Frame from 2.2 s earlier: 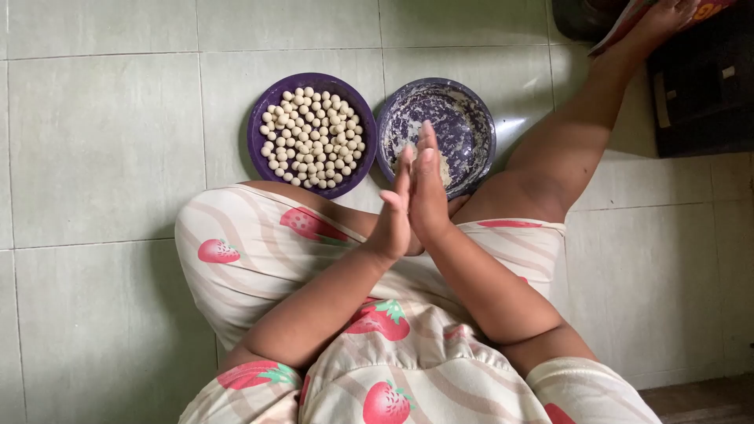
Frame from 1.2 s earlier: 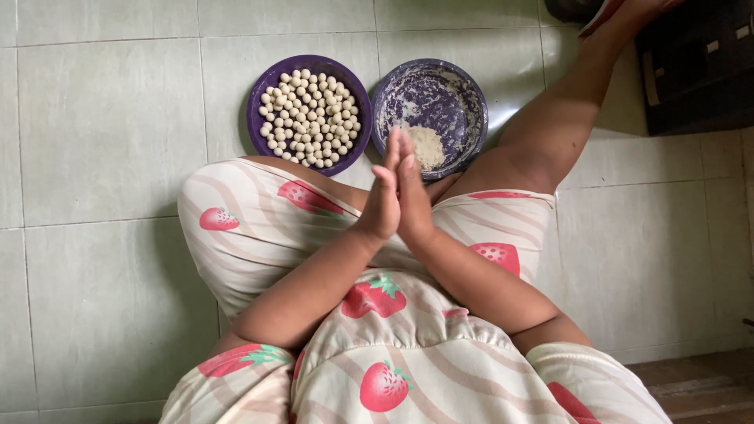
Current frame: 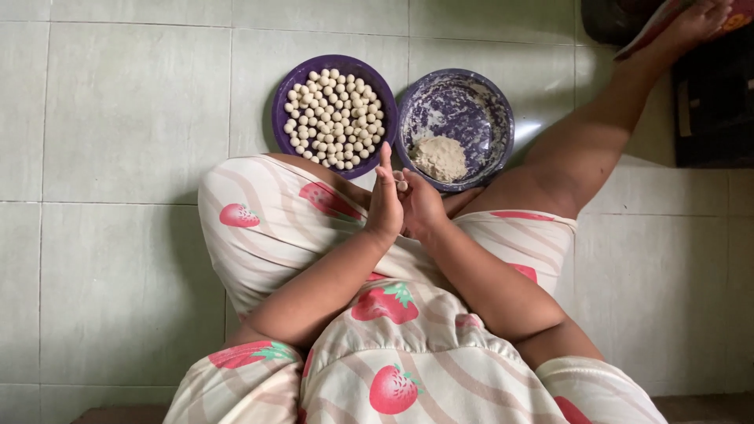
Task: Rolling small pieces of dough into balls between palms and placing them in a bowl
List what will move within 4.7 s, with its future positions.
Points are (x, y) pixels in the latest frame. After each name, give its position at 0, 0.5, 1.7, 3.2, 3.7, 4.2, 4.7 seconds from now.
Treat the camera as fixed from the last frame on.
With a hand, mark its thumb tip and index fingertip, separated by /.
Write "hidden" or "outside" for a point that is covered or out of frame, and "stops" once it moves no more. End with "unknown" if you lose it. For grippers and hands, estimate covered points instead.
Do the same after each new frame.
left hand: (378, 166)/(381, 144) (347, 164)/(353, 173) (407, 183)/(410, 154) (416, 172)/(409, 140) (382, 121)/(425, 132) (381, 118)/(432, 133) (371, 124)/(400, 132)
right hand: (404, 164)/(396, 163) (328, 137)/(334, 144) (423, 163)/(422, 149) (438, 144)/(436, 146) (400, 169)/(406, 161) (408, 171)/(402, 168) (435, 150)/(437, 144)

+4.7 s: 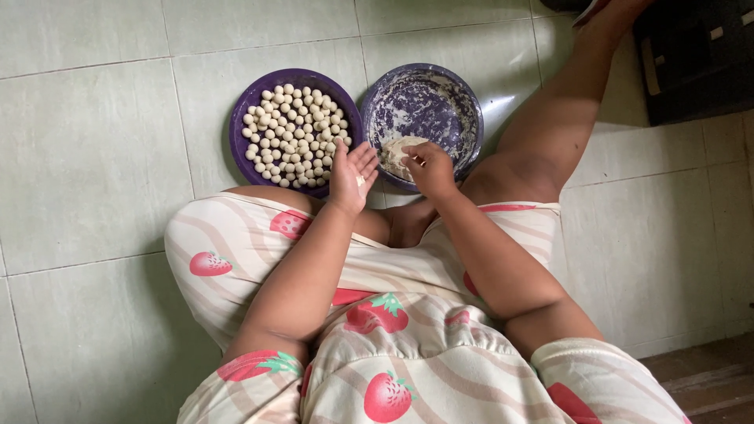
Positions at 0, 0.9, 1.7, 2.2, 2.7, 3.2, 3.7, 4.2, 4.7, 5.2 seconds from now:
left hand: (335, 140)/(367, 141) (333, 141)/(371, 143) (351, 149)/(393, 137) (348, 149)/(383, 127) (335, 149)/(362, 121) (343, 141)/(358, 110) (378, 138)/(381, 108) (374, 152)/(377, 119) (377, 163)/(380, 128) (381, 168)/(385, 131)
right hand: (406, 155)/(407, 148) (380, 178)/(381, 177) (411, 138)/(399, 124) (423, 149)/(414, 122) (413, 160)/(402, 132) (419, 162)/(407, 123) (432, 153)/(422, 120) (426, 164)/(410, 129) (430, 154)/(415, 120) (428, 150)/(414, 119)

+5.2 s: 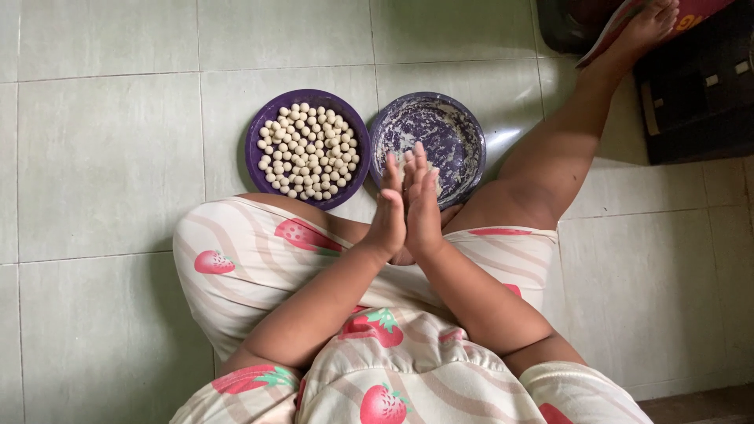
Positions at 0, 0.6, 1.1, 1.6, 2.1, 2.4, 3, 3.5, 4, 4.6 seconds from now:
left hand: (386, 186)/(393, 152) (386, 195)/(394, 158) (359, 195)/(388, 156) (376, 192)/(382, 155) (373, 199)/(376, 166) (367, 183)/(371, 151) (367, 187)/(374, 157) (364, 192)/(371, 161) (374, 196)/(382, 158) (394, 216)/(401, 172)
right hand: (431, 171)/(421, 143) (422, 178)/(415, 148) (427, 181)/(415, 147) (406, 184)/(402, 159) (409, 202)/(399, 176) (424, 184)/(417, 157) (399, 192)/(389, 170) (400, 197)/(387, 178) (399, 200)/(392, 182) (412, 192)/(396, 188)

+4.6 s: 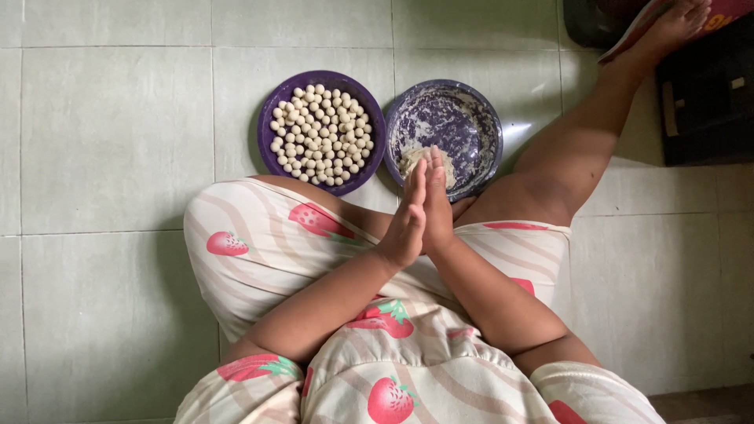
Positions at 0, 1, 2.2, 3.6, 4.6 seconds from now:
small dough piece: hidden hidden hidden (411, 181) (380, 190)
left hand: (411, 203)/(419, 158) (388, 181)/(392, 146) (399, 174)/(387, 161) (395, 155)/(398, 148) (358, 144)/(387, 145)
right hand: (426, 179)/(409, 175) (415, 173)/(392, 182) (437, 170)/(449, 169) (412, 184)/(414, 184) (406, 181)/(409, 173)

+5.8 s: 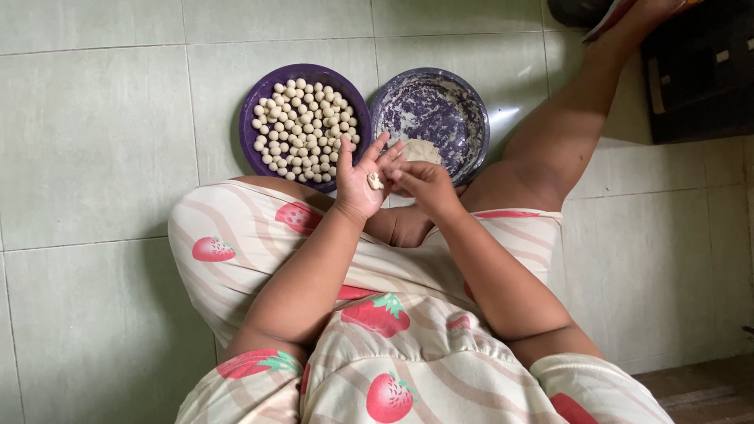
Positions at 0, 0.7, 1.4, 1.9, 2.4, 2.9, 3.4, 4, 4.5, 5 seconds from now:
left hand: (340, 136)/(388, 131) (400, 159)/(398, 130) (361, 166)/(369, 128) (370, 175)/(377, 134) (391, 184)/(396, 141) (358, 172)/(373, 130) (370, 176)/(375, 137) (390, 196)/(399, 146) (378, 194)/(390, 151) (386, 199)/(401, 152)
right hand: (393, 171)/(391, 165) (435, 150)/(420, 122) (431, 165)/(416, 130) (434, 179)/(423, 140) (432, 179)/(421, 146) (433, 177)/(422, 132) (430, 172)/(423, 133) (438, 168)/(436, 136) (442, 165)/(438, 131) (436, 176)/(417, 140)

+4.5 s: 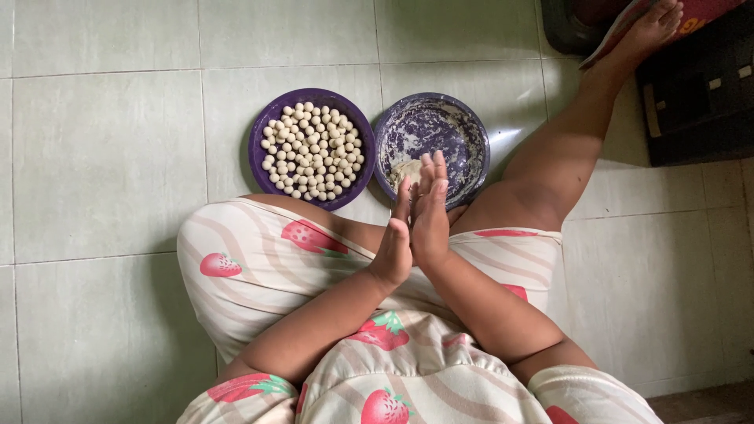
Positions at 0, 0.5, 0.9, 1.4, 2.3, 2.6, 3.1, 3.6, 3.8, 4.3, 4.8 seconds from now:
left hand: (381, 214)/(393, 172) (389, 218)/(404, 173) (386, 214)/(397, 173) (375, 202)/(387, 164) (395, 225)/(409, 178) (384, 213)/(393, 173) (397, 218)/(403, 176) (377, 207)/(387, 168) (371, 206)/(385, 168) (354, 207)/(375, 159) (370, 203)/(383, 164)
right hand: (443, 187)/(439, 154) (437, 197)/(419, 162) (434, 192)/(432, 159) (428, 193)/(425, 163) (428, 195)/(429, 164) (421, 204)/(415, 173) (426, 201)/(421, 167) (444, 194)/(431, 157) (423, 209)/(409, 177) (412, 216)/(407, 185) (420, 211)/(409, 179)

